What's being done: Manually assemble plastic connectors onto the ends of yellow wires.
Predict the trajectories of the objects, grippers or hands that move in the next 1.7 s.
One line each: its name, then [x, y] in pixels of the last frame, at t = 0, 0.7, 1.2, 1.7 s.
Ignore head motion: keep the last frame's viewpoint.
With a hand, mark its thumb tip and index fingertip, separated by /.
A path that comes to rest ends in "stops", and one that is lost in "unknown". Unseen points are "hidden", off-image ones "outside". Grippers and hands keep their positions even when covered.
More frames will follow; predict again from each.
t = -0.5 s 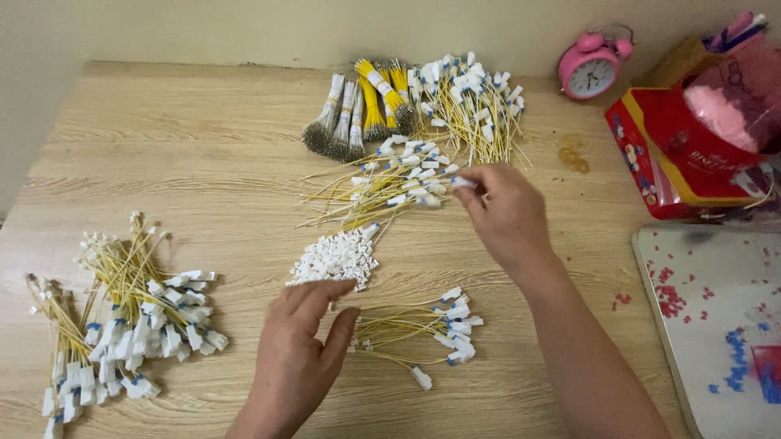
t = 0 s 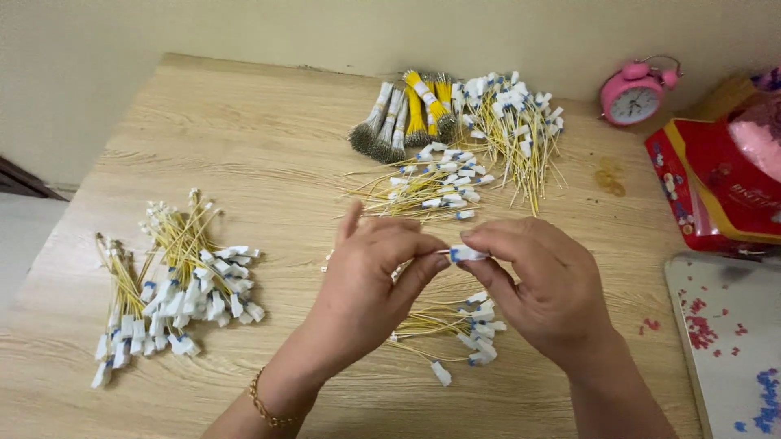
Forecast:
yellow wire with white and blue end: [461, 254] [398, 271] [394, 271] [405, 268]
left hand: [431, 253]/[415, 212] [392, 279]/[393, 283] [389, 277]/[395, 276] [392, 276]/[397, 266]
right hand: [461, 244]/[470, 216] [403, 280]/[399, 274] [410, 276]/[404, 282] [412, 274]/[407, 275]

